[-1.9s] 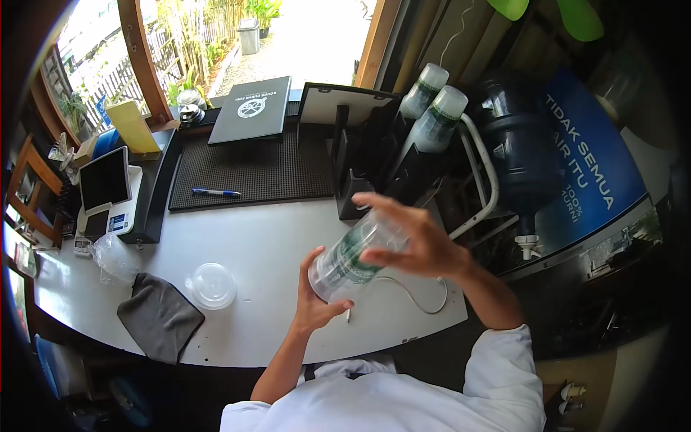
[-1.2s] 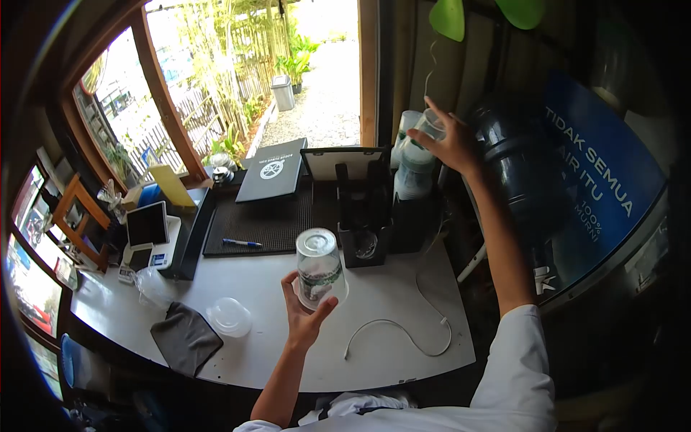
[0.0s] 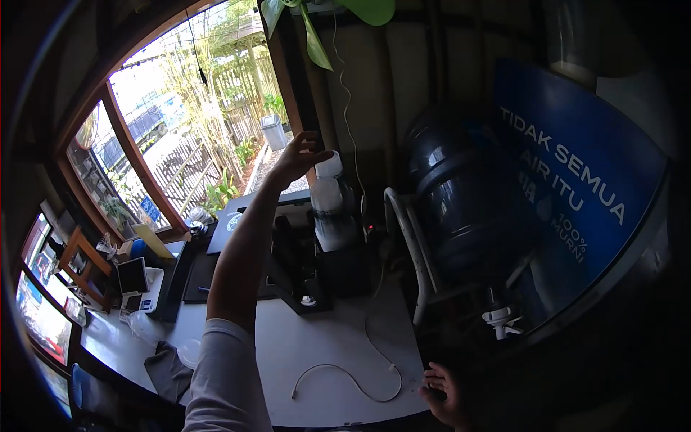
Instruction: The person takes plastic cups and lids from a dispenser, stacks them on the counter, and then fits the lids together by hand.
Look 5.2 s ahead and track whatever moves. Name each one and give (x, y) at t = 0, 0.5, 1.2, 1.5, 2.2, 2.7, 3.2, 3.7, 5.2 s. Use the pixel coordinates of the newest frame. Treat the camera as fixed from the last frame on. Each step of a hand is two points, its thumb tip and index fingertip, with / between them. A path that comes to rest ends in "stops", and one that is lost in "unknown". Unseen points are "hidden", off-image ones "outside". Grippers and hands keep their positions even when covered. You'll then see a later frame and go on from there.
clear plastic cup with green print: (328, 167) (333, 183) stops
stack of clear plastic lids: (190, 353) (190, 353) (190, 353) (190, 353) (201, 378) (212, 376) (200, 370) (198, 380) (202, 378)
stack of clear plastic lids: hidden hidden hidden hidden hidden hidden (233, 374) (217, 371) (227, 371)
left hand: (329, 154)/(313, 134) (263, 155)/(283, 158) (158, 353)/(156, 348) (185, 372)/(176, 341) (199, 403)/(198, 359) (220, 394)/(209, 359) (208, 387)/(191, 352) (206, 397)/(192, 363) (208, 396)/(191, 362)
right hand: (421, 390)/(431, 366) (403, 382)/(401, 372) (214, 378)/(219, 357) (178, 376)/(177, 342) (196, 396)/(193, 363) (204, 381)/(202, 363) (230, 382)/(235, 359) (189, 392)/(186, 366) (229, 381)/(230, 361)

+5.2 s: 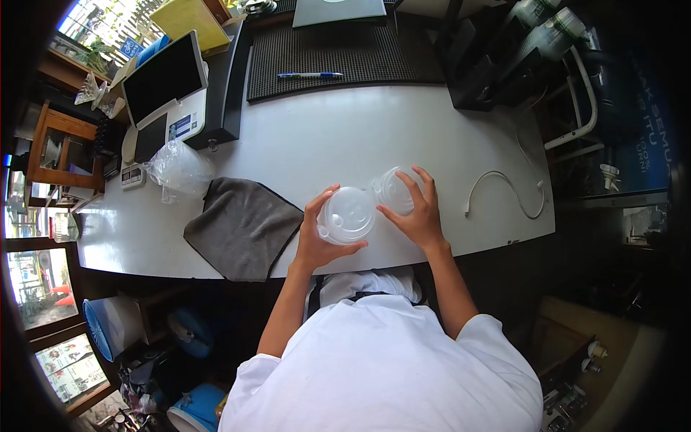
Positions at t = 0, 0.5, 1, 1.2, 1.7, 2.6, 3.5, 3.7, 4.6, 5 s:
left hand: (365, 245)/(331, 191) (364, 246)/(329, 194) (362, 248)/(327, 193) (362, 248)/(329, 193) (362, 243)/(324, 194) (361, 251)/(337, 197) (358, 250)/(341, 195) (358, 247)/(339, 194) (351, 228)/(340, 204) (360, 255)/(347, 203)
right hand: (383, 207)/(400, 172) (376, 208)/(395, 173) (358, 246)/(374, 186) (338, 250)/(339, 201) (372, 203)/(381, 172) (339, 245)/(350, 199) (345, 241)/(348, 202) (351, 234)/(356, 198) (394, 192)/(404, 162) (373, 197)/(390, 164)

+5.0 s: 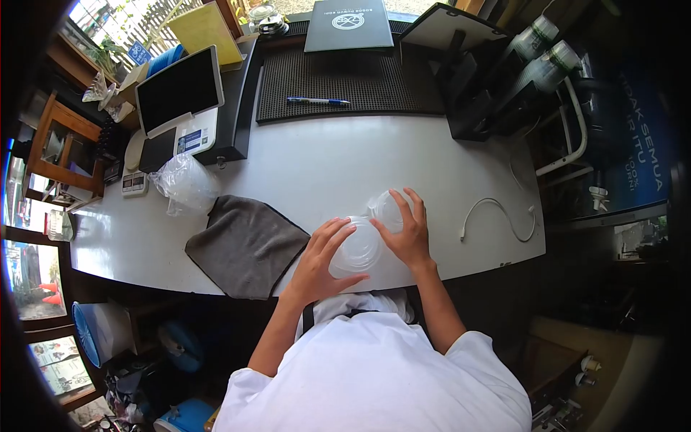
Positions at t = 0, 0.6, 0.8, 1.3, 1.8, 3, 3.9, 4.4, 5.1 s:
stack of clear plastic lids: (355, 245) (354, 247) (353, 246) (350, 248) (351, 249) (341, 253) (349, 251) stops
left hand: (365, 276)/(356, 227) (364, 278)/(352, 222) (362, 277)/(351, 223) (364, 280)/(346, 221) (365, 283)/(350, 225) (360, 287)/(335, 219) (363, 278)/(354, 225) (364, 256)/(370, 245) (359, 255)/(367, 244)
right hand: (376, 222)/(393, 192) (370, 225)/(384, 193) (374, 229)/(393, 194) (371, 238)/(383, 200) (374, 221)/(387, 190) (355, 272)/(370, 216) (372, 247)/(362, 217) (371, 249)/(383, 208) (361, 269)/(380, 209)

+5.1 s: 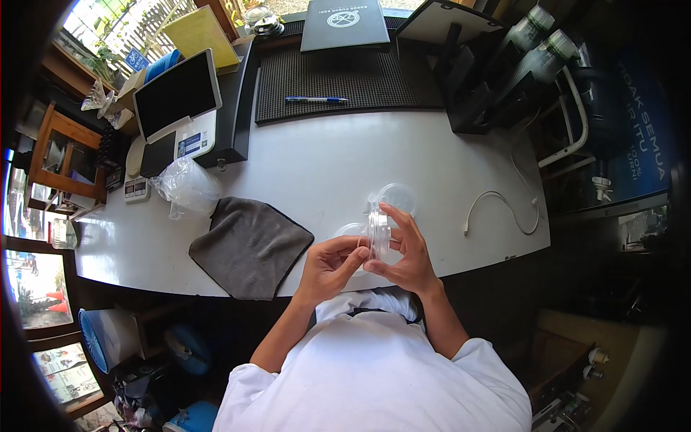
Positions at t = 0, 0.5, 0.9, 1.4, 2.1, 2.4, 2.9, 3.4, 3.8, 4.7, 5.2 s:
single clear plastic lid: hidden (367, 233) (367, 238) (372, 232) (346, 220) (317, 222) (310, 224) (318, 222) (387, 231) hidden hidden
left hand: (361, 252)/(369, 241) (366, 250)/(369, 242) (369, 252)/(371, 243) (371, 247)/(374, 237) (332, 230)/(337, 220) (301, 231)/(306, 222) (294, 232)/(299, 225) (301, 231)/(307, 224) (368, 250)/(367, 230) (372, 215)/(363, 175) (385, 223)/(383, 166)
right hand: (363, 266)/(382, 206) (376, 263)/(386, 207) (366, 272)/(375, 214) (367, 259)/(380, 208) (403, 219)/(428, 180) (369, 223)/(389, 181) (372, 228)/(380, 191) (379, 226)/(396, 180) (367, 260)/(375, 205) (379, 211)/(395, 174) (377, 225)/(406, 170)

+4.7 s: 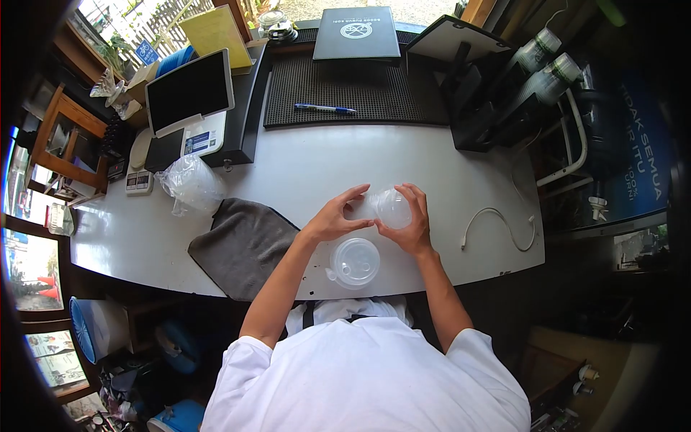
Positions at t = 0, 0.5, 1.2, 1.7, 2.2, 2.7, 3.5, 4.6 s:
stack of clear plastic lids: (354, 264) (354, 264) (354, 264) (354, 264) (354, 264) (351, 260) (349, 256) (344, 254)
stack of clear plastic lids: (387, 208) (395, 209) (379, 223) (394, 203) (393, 209) stops
left hand: (374, 225)/(367, 186) (389, 233)/(389, 178) (389, 253)/(382, 186) (381, 234)/(344, 166) (352, 302)/(336, 227) (359, 288)/(346, 236) (356, 282)/(347, 235) (352, 283)/(333, 235)
right hand: (381, 222)/(399, 186) (380, 234)/(411, 183) (372, 275)/(403, 202) (381, 226)/(408, 185) (380, 255)/(394, 219) (355, 288)/(370, 228) (380, 248)/(380, 225) (371, 227)/(399, 189)

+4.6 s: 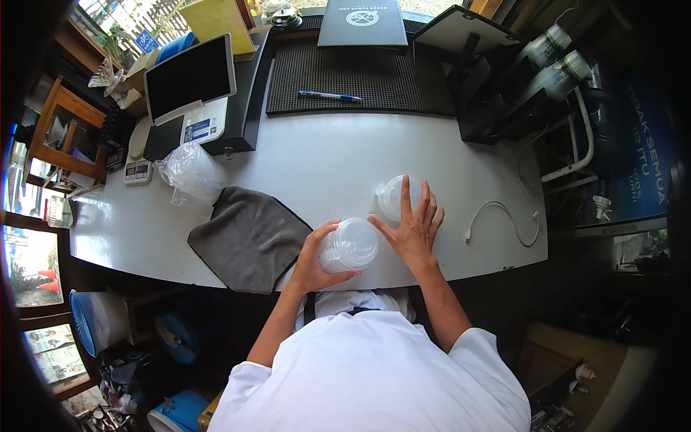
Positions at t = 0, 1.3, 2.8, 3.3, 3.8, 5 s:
left hand: (355, 275)/(336, 226) (373, 284)/(355, 214) (376, 281)/(370, 214) (343, 254)/(331, 219) (343, 258)/(336, 228) (360, 266)/(325, 214)
right hand: (376, 218)/(405, 179) (373, 251)/(385, 209) (364, 272)/(380, 209) (378, 215)/(406, 174) (380, 217)/(406, 176) (361, 249)/(373, 216)

